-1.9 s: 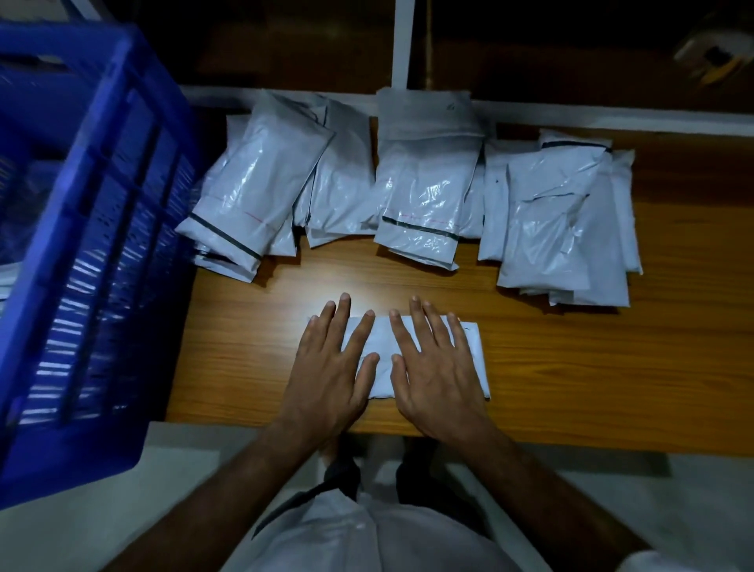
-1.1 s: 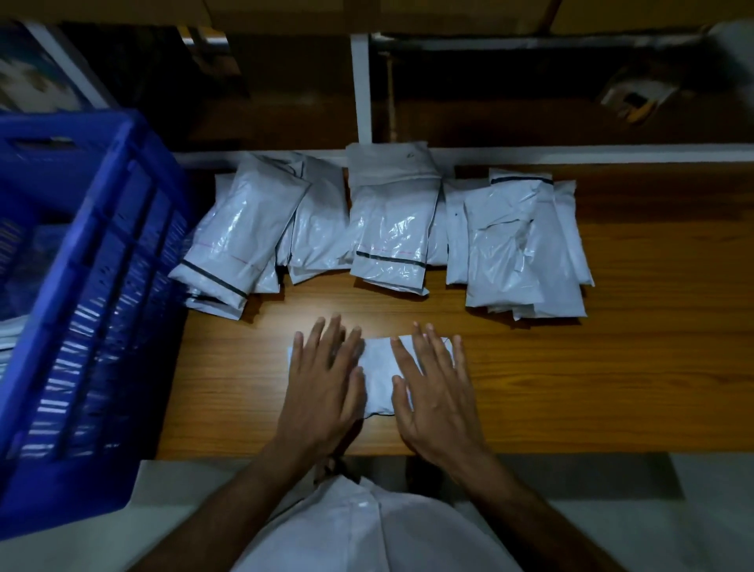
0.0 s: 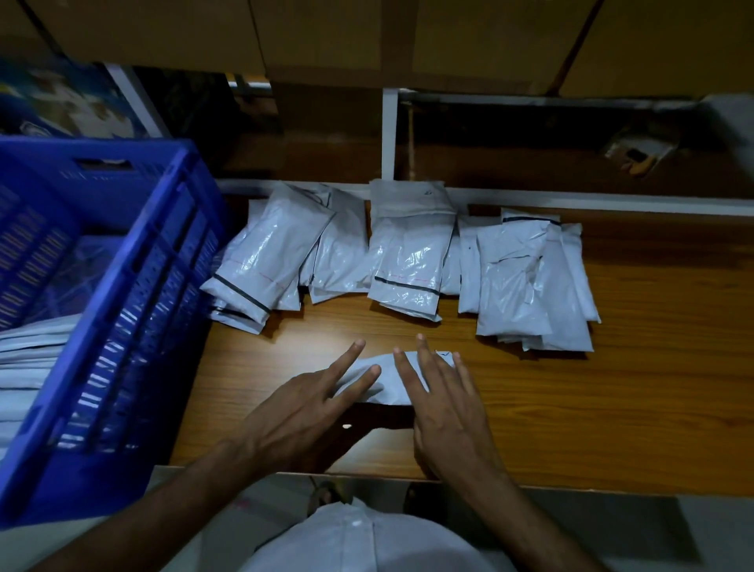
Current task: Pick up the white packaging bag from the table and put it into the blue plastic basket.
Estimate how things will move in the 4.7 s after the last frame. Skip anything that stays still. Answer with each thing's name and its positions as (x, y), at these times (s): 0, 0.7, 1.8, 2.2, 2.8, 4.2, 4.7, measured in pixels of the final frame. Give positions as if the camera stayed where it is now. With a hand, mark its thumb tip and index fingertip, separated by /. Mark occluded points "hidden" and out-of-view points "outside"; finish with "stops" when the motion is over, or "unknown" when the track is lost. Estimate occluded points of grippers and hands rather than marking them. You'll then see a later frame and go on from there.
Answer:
white plastic packaging bag: (389, 380) (385, 379) (387, 383) (370, 346) (107, 270) (78, 324) (43, 307)
left hand: (361, 430)/(373, 360) (355, 399)/(353, 355) (358, 411)/(363, 355) (327, 367)/(348, 313) (30, 312)/(63, 238) (6, 364)/(42, 347) outside/(23, 290)
right hand: (424, 419)/(405, 348) (379, 398)/(381, 353) (397, 422)/(398, 362) (412, 387)/(387, 322) (176, 308)/(152, 239) (47, 341)/(91, 311) (32, 304)/(62, 256)

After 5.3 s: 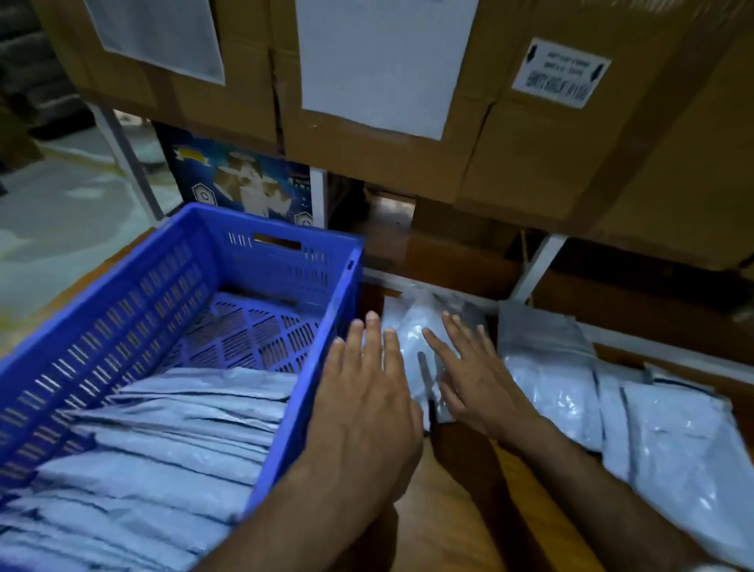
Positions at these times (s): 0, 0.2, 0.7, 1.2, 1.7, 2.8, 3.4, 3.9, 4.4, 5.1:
white plastic packaging bag: (418, 342) (408, 348) (423, 355) (508, 570) (495, 570) (496, 568) (491, 565) (490, 560) (505, 561) (509, 567)
left hand: (409, 382)/(387, 320) (426, 395)/(392, 350) (419, 413)/(411, 363) outside/(492, 550) (484, 562)/(478, 504) (522, 564)/(519, 508) (476, 550)/(462, 490) (469, 548)/(458, 491) outside/(504, 519) (472, 568)/(535, 497)
right hand: (447, 378)/(429, 329) (454, 370)/(435, 326) (463, 381)/(441, 330) outside/(531, 549) outside/(520, 520) outside/(567, 524) outside/(525, 515) (510, 565)/(514, 508) outside/(541, 541) outside/(546, 499)

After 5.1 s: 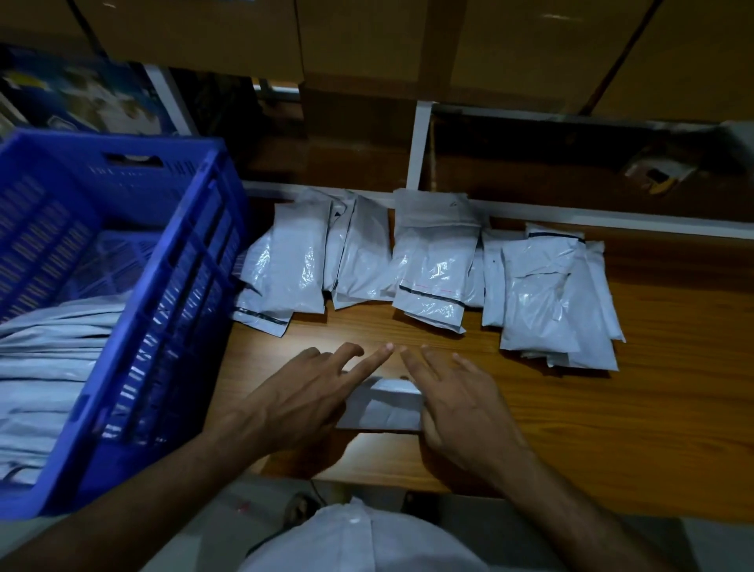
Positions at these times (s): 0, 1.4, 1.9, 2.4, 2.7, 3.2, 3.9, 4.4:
white plastic packaging bag: (383, 403) (388, 388) (384, 388) (377, 326) (293, 278) (30, 255) (101, 299) (98, 304)
left hand: (349, 409)/(389, 341) (392, 405)/(393, 365) (358, 424)/(369, 368) (329, 360)/(348, 293) (241, 313)/(249, 241) outside/(6, 239) (77, 314)/(113, 292) (58, 316)/(105, 298)
right hand: (422, 407)/(411, 345) (425, 394)/(429, 356) (403, 434)/(402, 374) (411, 366)/(389, 303) (336, 310)/(307, 248) (73, 286)/(67, 232) (110, 309)/(141, 288) (101, 319)/(141, 299)

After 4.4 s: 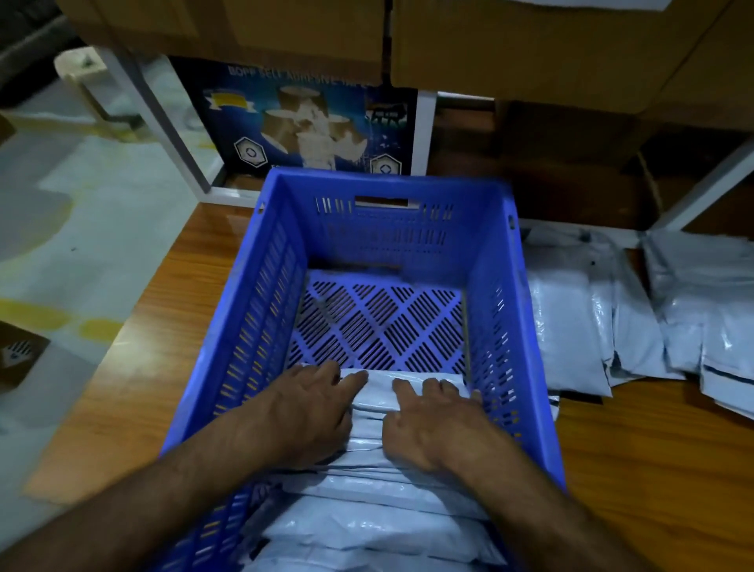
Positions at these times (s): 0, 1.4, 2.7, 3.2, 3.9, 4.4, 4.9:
white plastic packaging bag: (379, 388) (344, 370) stops
white plastic packaging bag: (568, 318) (572, 304) outside (734, 552) (724, 532) (726, 527) (718, 520)
left hand: (350, 408)/(359, 369) (614, 354)/(556, 320) outside/(728, 500) (715, 549)/(683, 483) (713, 529)/(683, 466) outside/(735, 468) (697, 527)/(675, 464)
right hand: (390, 409)/(400, 372) (609, 319)/(571, 283) outside (742, 571)/(739, 498) (748, 545)/(739, 479) outside (730, 527)/(723, 467)

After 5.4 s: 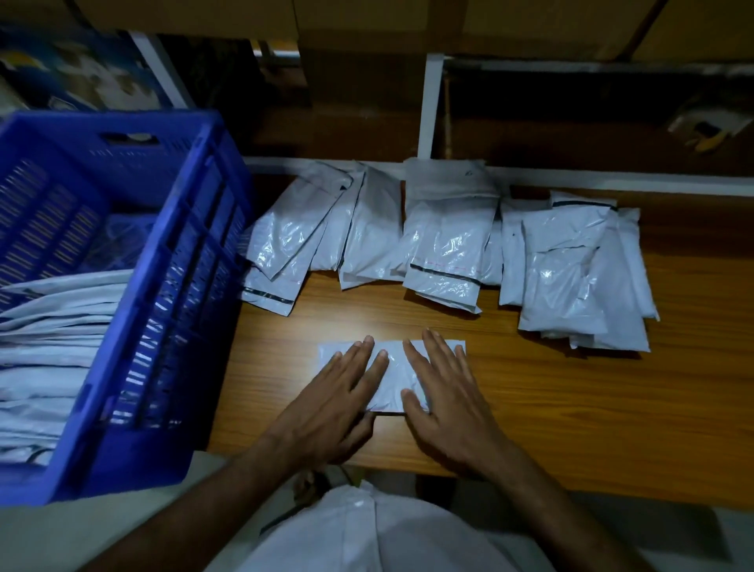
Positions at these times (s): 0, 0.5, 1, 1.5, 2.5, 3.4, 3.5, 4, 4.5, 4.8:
white plastic packaging bag: (392, 375) (391, 374) (394, 367) (391, 362) (395, 367) (197, 241) (148, 232) (118, 241) (108, 279) (114, 278)
left hand: (379, 412)/(383, 352) (362, 393)/(384, 321) (367, 379)/(363, 335) (367, 380)/(360, 339) (379, 400)/(375, 338) (152, 299)/(154, 228) (78, 290)/(83, 218) (68, 258)/(96, 220) (73, 293)/(109, 273) (63, 283)/(113, 271)
right hand: (406, 389)/(408, 339) (422, 398)/(419, 332) (391, 380)/(392, 337) (394, 374)/(391, 333) (416, 410)/(413, 349) (259, 285)/(228, 221) (198, 277)/(167, 212) (124, 262)/(140, 215) (103, 295)/(133, 264) (118, 299)/(147, 273)

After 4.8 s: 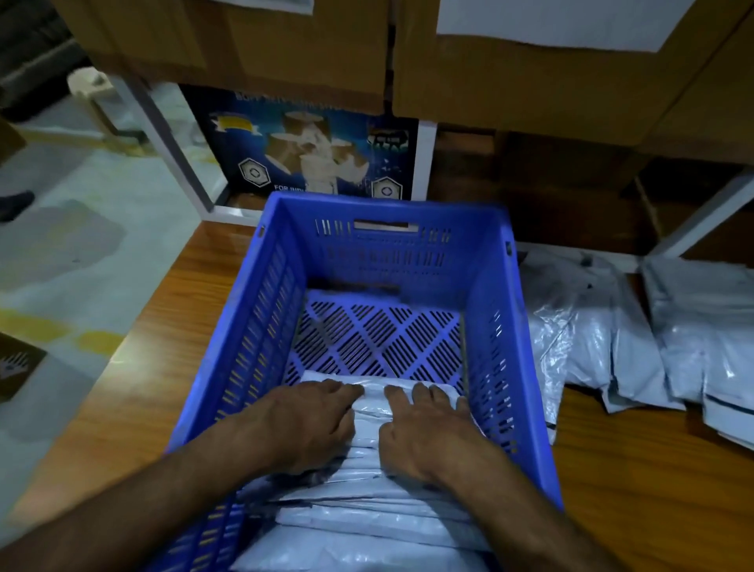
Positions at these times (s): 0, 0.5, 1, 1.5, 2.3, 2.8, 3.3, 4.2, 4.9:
white plastic packaging bag: (549, 309) (549, 309) (549, 309) (548, 320) (743, 492) outside (737, 566) (738, 570) (748, 561)
left hand: (358, 413)/(364, 379) (364, 421)/(355, 375) (718, 385)/(639, 290) (558, 355)/(522, 322) (748, 566)/(732, 501) outside/(698, 508) (709, 565)/(683, 500) outside/(694, 509) outside/(728, 531)
right hand: (388, 422)/(391, 379) (418, 414)/(411, 345) (632, 385)/(606, 328) (592, 325)/(566, 289) outside outside outside/(733, 514) outside outside

